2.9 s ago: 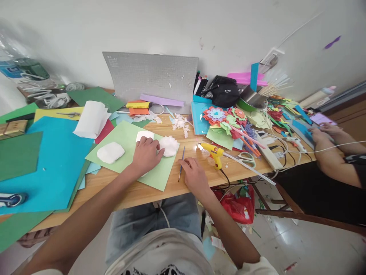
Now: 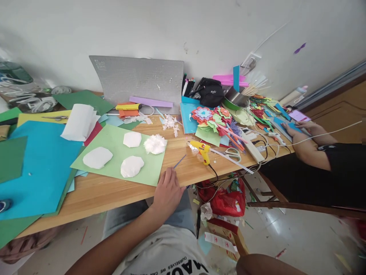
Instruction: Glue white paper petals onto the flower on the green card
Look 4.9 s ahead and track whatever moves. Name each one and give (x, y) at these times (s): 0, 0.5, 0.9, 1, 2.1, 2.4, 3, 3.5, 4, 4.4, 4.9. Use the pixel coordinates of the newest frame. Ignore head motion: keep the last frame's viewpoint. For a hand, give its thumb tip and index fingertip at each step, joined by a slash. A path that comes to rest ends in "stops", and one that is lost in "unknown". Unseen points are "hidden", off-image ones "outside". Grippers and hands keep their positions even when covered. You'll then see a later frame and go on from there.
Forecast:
thin blue paintbrush: (178, 163) (172, 161) (173, 161) (173, 161) (171, 165) stops
left hand: (183, 186)/(177, 171) (185, 180)/(177, 169) (184, 181)/(178, 167) (183, 184)/(181, 168) (145, 191)/(149, 193) (127, 234)/(130, 232) (190, 213)/(195, 212) (163, 219)/(165, 220) (164, 229)/(177, 213) (164, 207)/(168, 193) (159, 194)/(155, 176)

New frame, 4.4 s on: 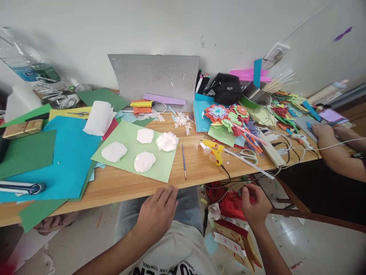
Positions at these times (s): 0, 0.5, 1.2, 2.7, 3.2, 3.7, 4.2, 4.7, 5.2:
yellow hot glue gun: (215, 148) (216, 147) (189, 152) (189, 150) (183, 147) stops
light green card with white paper shapes: (135, 151) (136, 147) stops
left hand: (176, 203)/(179, 190) (170, 189)/(166, 171) (168, 189)/(165, 170) (166, 145)/(168, 143) (164, 143)/(168, 141) stops
right hand: (244, 188)/(244, 185) (211, 152)/(215, 153) (187, 158)/(186, 160) (186, 154)/(185, 155) (180, 152)/(179, 154) (182, 152)/(180, 153) (180, 152)/(179, 151) (181, 152)/(180, 150) (181, 152)/(182, 154)

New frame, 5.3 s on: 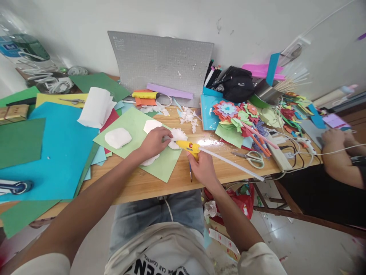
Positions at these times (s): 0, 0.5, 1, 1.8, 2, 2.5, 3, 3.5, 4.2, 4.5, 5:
thin blue paintbrush: (190, 168) (190, 168) (190, 168) (190, 168) (190, 168) (190, 168) (190, 168) (190, 168) (190, 168) (190, 168) (197, 160)
yellow hot glue gun: (190, 147) (192, 149) (204, 148) (223, 149) stops
small white paper petal: hidden hidden hidden hidden hidden hidden (197, 120) (191, 138) (186, 143) (187, 137) (173, 139)
left hand: (169, 140)/(173, 139) (169, 140)/(173, 139) (169, 140)/(173, 139) (189, 127)/(191, 129) (192, 123)/(193, 124) (195, 121)/(196, 124) (196, 120)/(197, 122) (195, 131)/(190, 135) (189, 143)/(188, 142) (185, 133)/(183, 135) (172, 138)/(170, 139)
right hand: (188, 153)/(188, 153) (190, 154)/(188, 150) (200, 154)/(195, 153) (217, 154)/(218, 153) (219, 160)/(223, 153) (240, 189)/(241, 189) (231, 192)/(230, 190) (195, 145)/(194, 139) (190, 148)/(187, 150) (191, 144)/(190, 142) (193, 163)/(188, 157)

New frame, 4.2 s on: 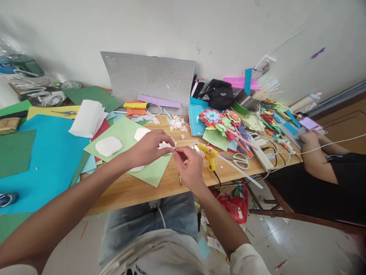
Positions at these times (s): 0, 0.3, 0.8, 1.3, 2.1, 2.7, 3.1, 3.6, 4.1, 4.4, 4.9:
thin blue paintbrush: (180, 176) (180, 176) (184, 165) (188, 155) (177, 150) (176, 150) (172, 148) (172, 146) (177, 149) (183, 153) (181, 161)
small white paper petal: (173, 148) (174, 143) (163, 145) (163, 146) (163, 148) (163, 148) (162, 146) (161, 146) (161, 147) (162, 146) hidden
left hand: (174, 148)/(175, 147) (170, 139)/(170, 141) (161, 144)/(160, 145) (161, 144)/(160, 147) (161, 145)/(160, 146) (161, 145)/(161, 147) (159, 145)/(159, 147) (159, 145)/(158, 147) (158, 146)/(158, 148) (158, 146)/(157, 147) (173, 134)/(175, 136)
right hand: (176, 152)/(173, 154) (177, 149)/(176, 147) (182, 168)/(178, 162) (184, 157)/(182, 154) (174, 152)/(171, 151) (172, 151)/(169, 150) (170, 150)/(167, 149) (171, 148)/(168, 149) (175, 150)/(172, 149) (181, 155)/(178, 151) (183, 167)/(177, 161)

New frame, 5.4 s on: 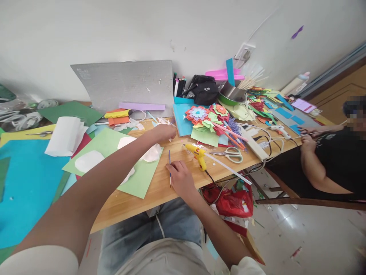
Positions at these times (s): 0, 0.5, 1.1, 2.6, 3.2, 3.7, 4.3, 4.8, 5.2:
thin blue paintbrush: (170, 167) (170, 167) (170, 167) (167, 162) (162, 161) (160, 162) (151, 148) (154, 150) (156, 153)
small white paper petal: hidden hidden (172, 138) (149, 152) (149, 153) (149, 153) (144, 152) stops
left hand: (167, 138)/(171, 139) (167, 137)/(170, 138) (168, 138)/(171, 140) (149, 153)/(149, 153) (147, 151)/(149, 152) (147, 153)/(150, 152) (145, 157)/(146, 148) (143, 155)/(145, 149) (145, 153)/(145, 150)
right hand: (173, 171)/(165, 166) (173, 171)/(165, 167) (172, 172)/(165, 167) (166, 161)/(164, 164) (161, 161)/(158, 163) (158, 161)/(155, 162) (146, 147)/(149, 154) (150, 148)/(152, 155) (153, 153)/(152, 157)

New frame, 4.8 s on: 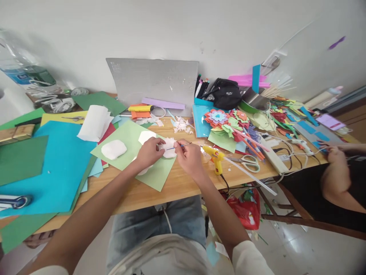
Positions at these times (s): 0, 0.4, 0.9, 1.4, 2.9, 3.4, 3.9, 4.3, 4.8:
thin blue paintbrush: (178, 147) (179, 150) (179, 153) (180, 151) (190, 157) (188, 165) stops
left hand: (163, 150)/(165, 145) (165, 149)/(165, 146) (164, 149)/(165, 146) (166, 150)/(165, 146) (166, 150)/(166, 145) (171, 143)/(169, 140) (171, 150)/(169, 145) (169, 148)/(169, 144) (167, 149)/(168, 145)
right hand: (175, 144)/(174, 151) (176, 149)/(175, 154) (178, 152)/(175, 156) (177, 149)/(175, 153) (192, 167)/(186, 161) (201, 177)/(193, 168) (235, 178)/(240, 173) (227, 170)/(231, 159) (212, 162)/(215, 160)

